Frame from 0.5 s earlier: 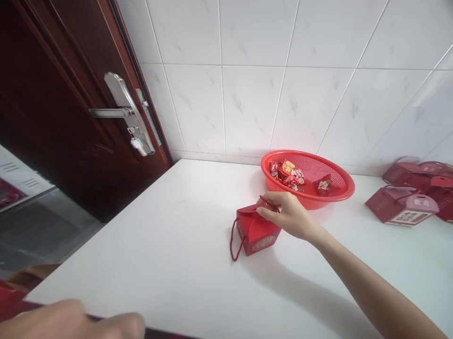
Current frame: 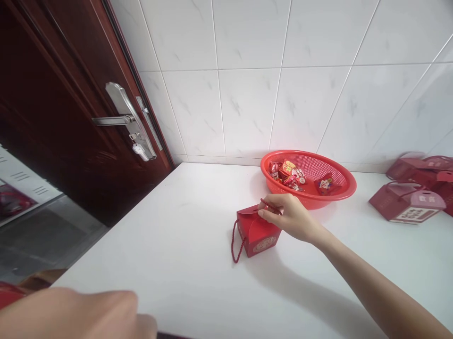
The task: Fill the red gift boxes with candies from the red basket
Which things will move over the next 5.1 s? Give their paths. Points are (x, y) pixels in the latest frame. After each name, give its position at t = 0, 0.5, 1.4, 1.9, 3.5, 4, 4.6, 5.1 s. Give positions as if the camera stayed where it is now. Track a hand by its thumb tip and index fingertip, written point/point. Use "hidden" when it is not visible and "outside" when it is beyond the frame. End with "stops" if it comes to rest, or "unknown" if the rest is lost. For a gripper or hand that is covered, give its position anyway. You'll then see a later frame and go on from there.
red gift box with cord handles: (258, 232) (266, 233) (278, 237) hidden hidden (400, 208) (428, 206) (428, 206)
right hand: (261, 212)/(274, 218) (264, 212)/(276, 219) (261, 203)/(264, 205) (290, 211)/(291, 204) unknown

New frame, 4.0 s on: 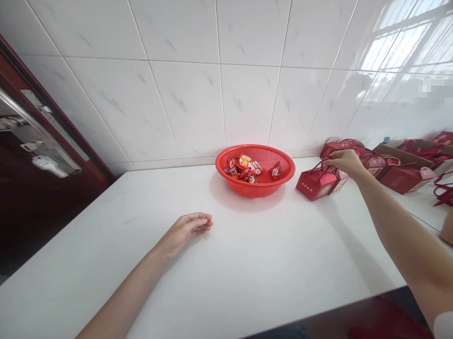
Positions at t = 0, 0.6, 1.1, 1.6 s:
right hand: (321, 160)/(324, 162) (293, 192)/(290, 190) (298, 187)/(300, 184) (293, 179)/(293, 185)

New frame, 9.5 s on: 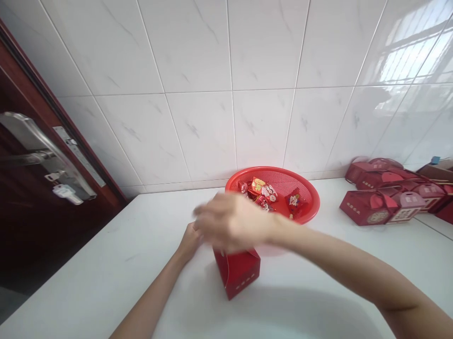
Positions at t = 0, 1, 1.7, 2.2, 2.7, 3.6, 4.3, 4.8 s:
yellow and red wrapped candy: hidden hidden hidden hidden hidden (247, 191) (252, 183) (264, 202)
right hand: (215, 210)/(206, 212) (260, 193)/(260, 188) (252, 216)/(255, 209) (250, 208)/(251, 206) (247, 198)/(252, 199) (247, 195)/(254, 189) (254, 183)/(254, 180) (258, 179)/(261, 178)

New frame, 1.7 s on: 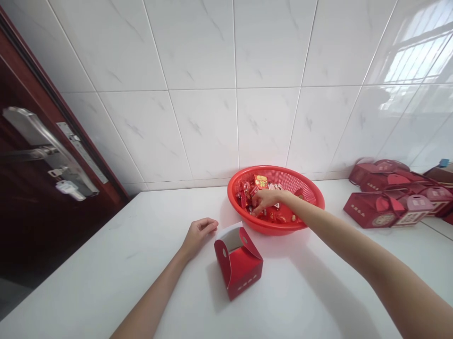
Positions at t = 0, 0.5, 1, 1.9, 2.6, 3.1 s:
yellow and red wrapped candy: hidden hidden hidden (249, 191) (254, 183) (266, 202)
right hand: (254, 216)/(257, 209) (252, 208)/(253, 206) (249, 198)/(254, 199) (249, 195)/(257, 189) (257, 183)/(257, 179) (261, 179)/(264, 178)

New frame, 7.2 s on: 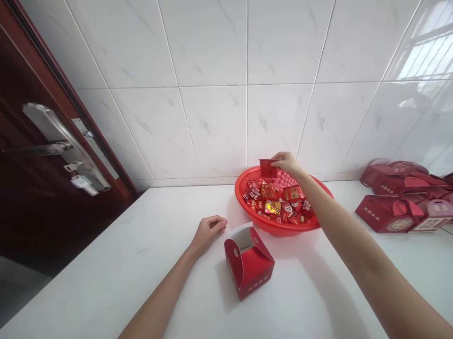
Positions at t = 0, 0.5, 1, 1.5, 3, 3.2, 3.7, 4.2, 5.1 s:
large red snack packet: (268, 169) (218, 213) (223, 212) stops
left hand: (229, 222)/(226, 228) (217, 211)/(222, 218) (221, 213)/(226, 209) stops
right hand: (267, 167)/(268, 165) (229, 216)/(219, 228) (251, 179)/(251, 181) (254, 195)/(253, 192) (266, 194)/(266, 192) (260, 190)/(262, 189) (250, 197)/(250, 195) (251, 201)/(251, 196) (252, 193)/(255, 192)

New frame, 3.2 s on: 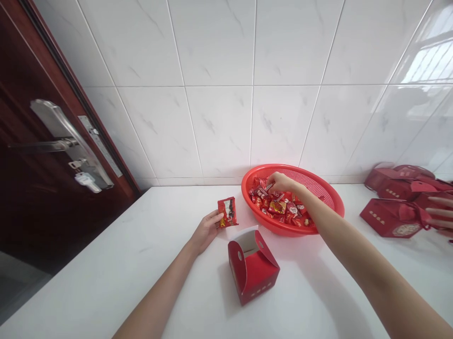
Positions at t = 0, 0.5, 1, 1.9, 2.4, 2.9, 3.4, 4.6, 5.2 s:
red gift box with open flaps: (253, 267) (253, 267) (253, 267) (253, 267) (253, 267) (253, 267) (250, 270) (258, 277) (276, 277)
large red snack packet: (226, 212) (227, 212) (227, 212) (228, 213) (231, 200) (258, 212) (266, 214) (305, 286) (295, 251)
handful of red wrapped candies: hidden hidden hidden (273, 203) (284, 212) (294, 219) (308, 221) (322, 250) (329, 240)
left hand: (227, 213)/(231, 209) (226, 213)/(231, 209) (227, 213)/(231, 209) (227, 214)/(231, 211) (230, 202)/(231, 196) (250, 217)/(251, 218) (244, 243)/(232, 262) (244, 274)/(255, 245) (282, 325)/(276, 277)
right hand: (264, 190)/(265, 190) (253, 198)/(254, 196) (254, 202)/(254, 197) (259, 193)/(261, 192) (268, 190)/(282, 209) (269, 205)/(289, 222) (280, 207)/(291, 220) (305, 271)/(300, 279) (308, 239)/(308, 244)

